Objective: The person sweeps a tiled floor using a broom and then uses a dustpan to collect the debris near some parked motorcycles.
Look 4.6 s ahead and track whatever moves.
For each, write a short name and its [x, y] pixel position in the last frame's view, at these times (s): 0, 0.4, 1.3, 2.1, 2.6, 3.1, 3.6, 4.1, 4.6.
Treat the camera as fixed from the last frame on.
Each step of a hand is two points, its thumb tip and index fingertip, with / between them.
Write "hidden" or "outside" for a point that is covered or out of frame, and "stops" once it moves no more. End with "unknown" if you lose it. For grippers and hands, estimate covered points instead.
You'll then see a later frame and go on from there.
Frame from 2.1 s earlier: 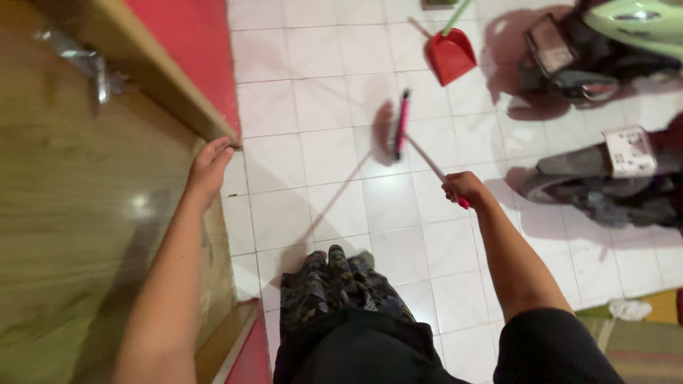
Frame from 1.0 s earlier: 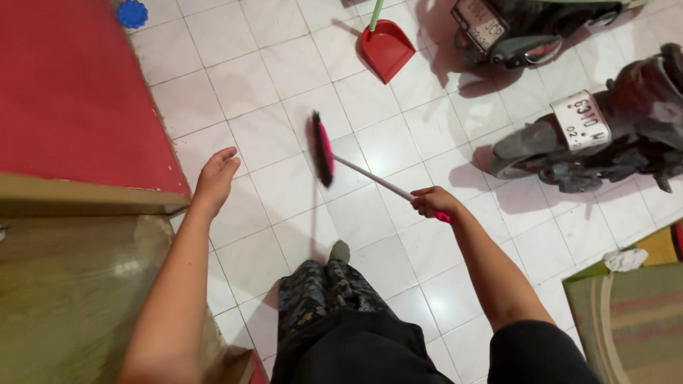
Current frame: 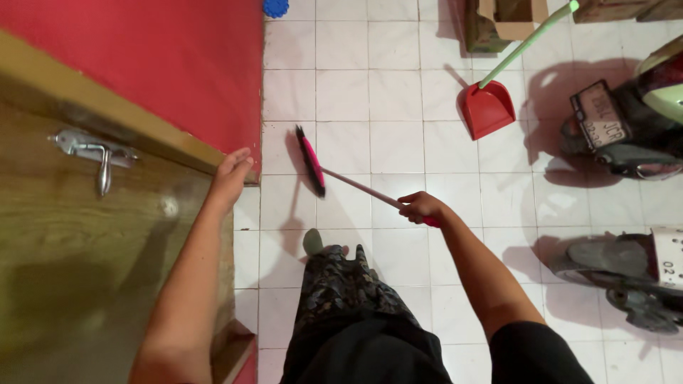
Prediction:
pink broom with grey handle: [349, 182] [411, 142] [340, 147] [287, 140] [380, 134] [331, 101] [322, 91] [370, 32] [353, 85]
left hand: [249, 160]/[249, 150] [234, 126]/[235, 119] [235, 97]/[237, 91] [224, 100]/[226, 93] [218, 99]/[220, 92] [214, 74]/[216, 67] [223, 38]/[224, 36] [239, 10]/[239, 8] outside
right hand: [403, 213]/[400, 205] [432, 192]/[436, 195] [385, 181]/[385, 183] [337, 168]/[336, 172] [407, 172]/[412, 179] [376, 134]/[378, 138] [360, 110]/[359, 111] [392, 70]/[394, 77] [396, 105]/[395, 107]

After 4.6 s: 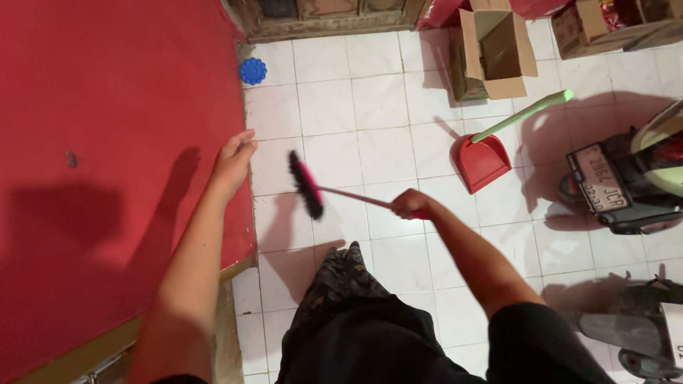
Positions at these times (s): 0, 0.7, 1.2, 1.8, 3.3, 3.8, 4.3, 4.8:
pink broom with grey handle: [346, 193] [349, 132] [299, 133] [376, 82] [441, 195] [453, 273] [468, 294] [519, 323]
left hand: [254, 143]/[253, 133] [222, 113]/[223, 104] [224, 69]/[228, 64] [259, 36]/[263, 32] [381, 93]/[385, 86] [426, 160]/[431, 152] [458, 170]/[462, 162] [494, 163]/[494, 156]
right hand: [393, 213]/[392, 213] [380, 167]/[380, 169] [336, 158]/[334, 156] [396, 131]/[396, 134] [437, 247]/[435, 244] [446, 319]/[442, 312] [470, 354]/[472, 345] [489, 372]/[494, 367]

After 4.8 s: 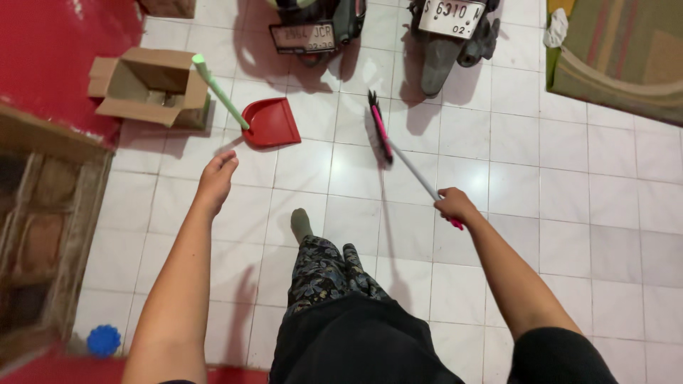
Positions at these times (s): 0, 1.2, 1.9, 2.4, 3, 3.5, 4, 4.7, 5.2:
pink broom with grey handle: [407, 161] [364, 87] [321, 93] [276, 94] [277, 106] [286, 70] [278, 106] [284, 99] [285, 94]
red dustpan with green handle: [269, 123] [266, 119] [253, 126] [248, 138] [238, 144] [239, 145] [239, 147] [240, 147] [235, 156]
left hand: [236, 161]/[234, 153] [221, 90]/[199, 83] [214, 107]/[206, 100] [213, 120]/[203, 115] [207, 131]/[195, 125] [207, 132]/[195, 127] [208, 134]/[197, 129] [209, 138]/[199, 133] [200, 154]/[187, 150]
right hand: [440, 205]/[440, 194] [390, 122]/[391, 120] [337, 121]/[342, 120] [320, 106]/[321, 106] [309, 119]/[309, 120] [323, 90]/[323, 88] [309, 120]/[308, 120] [317, 116]/[317, 116] [330, 101]/[329, 100]

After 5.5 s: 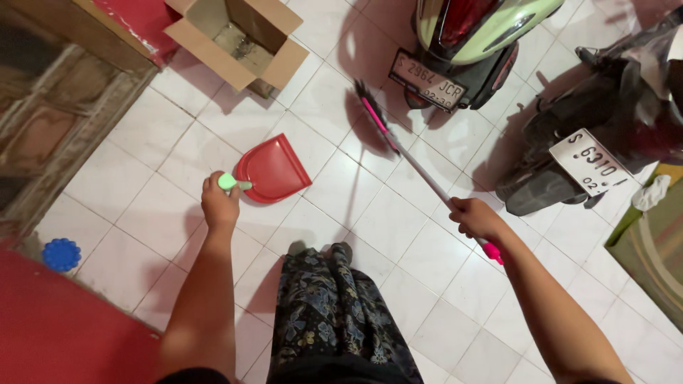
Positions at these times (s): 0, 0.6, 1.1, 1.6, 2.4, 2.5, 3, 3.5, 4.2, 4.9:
pink broom with grey handle: [420, 171] [336, 204] [328, 199] [279, 216] [243, 189] [230, 203] [191, 167] [258, 48] outside outside
red dustpan with green handle: [270, 170] [251, 186] [245, 189] [228, 194] [164, 196] [164, 197] [147, 181] [54, 39] outside outside
left hand: [237, 185]/[223, 174] [234, 200]/[224, 188] [228, 200]/[217, 189] [206, 208]/[192, 201] [153, 215]/[139, 212] [154, 216]/[138, 212] [101, 213]/[77, 211] [7, 95]/outside [168, 41]/[181, 26] [173, 53]/[188, 34]
right hand: [451, 215]/[449, 211] [363, 249]/[360, 242] [368, 253]/[367, 238] [332, 258]/[330, 242] [281, 225]/[284, 217] [269, 229]/[271, 219] [271, 211]/[268, 189] [332, 120]/[330, 98] [327, 64]/[326, 44] [331, 74]/[330, 70]

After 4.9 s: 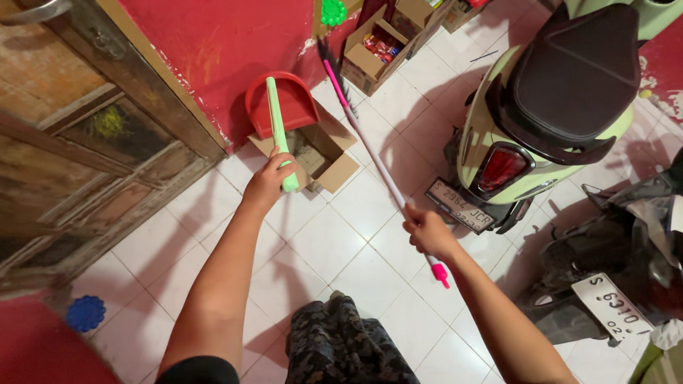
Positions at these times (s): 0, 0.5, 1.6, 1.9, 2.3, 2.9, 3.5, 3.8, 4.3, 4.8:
pink broom with grey handle: [377, 161] [375, 167] [466, 327] [480, 378] outside outside outside outside outside outside
red dustpan with green handle: [281, 108] [297, 111] [402, 240] [432, 303] [467, 338] [494, 344] [497, 360] [508, 366] [515, 367] [531, 374]
left hand: [278, 180]/[294, 170] [291, 178]/[305, 170] [366, 208]/[356, 184] [406, 254]/[396, 232] [444, 306]/[432, 290] [475, 344]/[462, 329] [482, 344]/[479, 332] [499, 353]/[496, 338] [506, 356]/[506, 338] [516, 378]/[517, 362]
right hand: [405, 221]/[400, 213] [410, 224]/[407, 210] outside/[481, 377] outside outside outside outside outside outside outside

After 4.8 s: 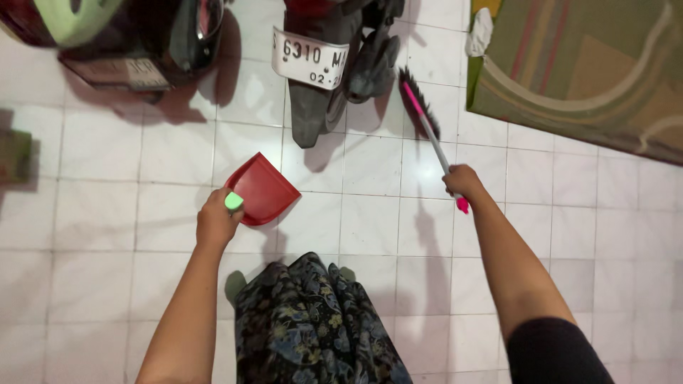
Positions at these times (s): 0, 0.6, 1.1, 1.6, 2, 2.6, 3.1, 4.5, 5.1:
pink broom with grey handle: [434, 142] [381, 185] [322, 237] [311, 192] [298, 222] [275, 185] [269, 183] [271, 129] [209, 189]
red dustpan with green handle: [260, 190] [261, 205] [247, 218] [223, 237] [215, 240] [183, 232] [172, 224] [157, 179] [160, 181]
left hand: [242, 207]/[232, 193] [250, 224]/[239, 210] [244, 241]/[234, 233] [219, 255]/[206, 245] [212, 259]/[198, 252] [173, 253]/[157, 245] [167, 241]/[151, 234] [159, 199]/[142, 193] [154, 203]/[137, 197]
right hand: [446, 178]/[445, 179] [405, 229]/[404, 227] [368, 275]/[364, 259] [361, 237]/[359, 223] [337, 258]/[339, 254] [324, 222]/[325, 204] [304, 222]/[306, 218] [297, 167]/[299, 161] [268, 207]/[268, 195]

